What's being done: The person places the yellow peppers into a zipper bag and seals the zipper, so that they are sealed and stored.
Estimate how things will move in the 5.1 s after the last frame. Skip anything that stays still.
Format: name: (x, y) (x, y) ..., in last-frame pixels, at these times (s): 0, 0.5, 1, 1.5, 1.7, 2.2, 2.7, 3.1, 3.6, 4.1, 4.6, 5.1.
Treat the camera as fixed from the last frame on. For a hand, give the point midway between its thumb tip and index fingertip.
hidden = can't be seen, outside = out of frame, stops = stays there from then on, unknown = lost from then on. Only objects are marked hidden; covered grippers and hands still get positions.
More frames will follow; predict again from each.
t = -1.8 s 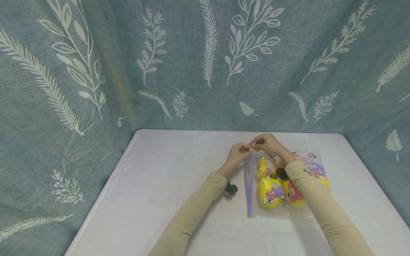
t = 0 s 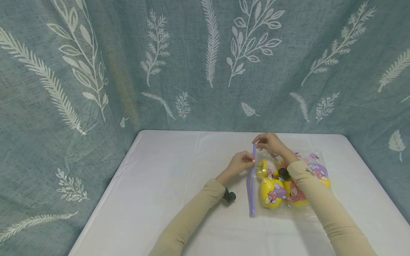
left hand: (244, 160) (245, 163) (246, 167) (247, 172) (247, 173) (246, 177) (247, 182) (246, 188) (246, 196) (246, 204) (245, 208) (246, 208)

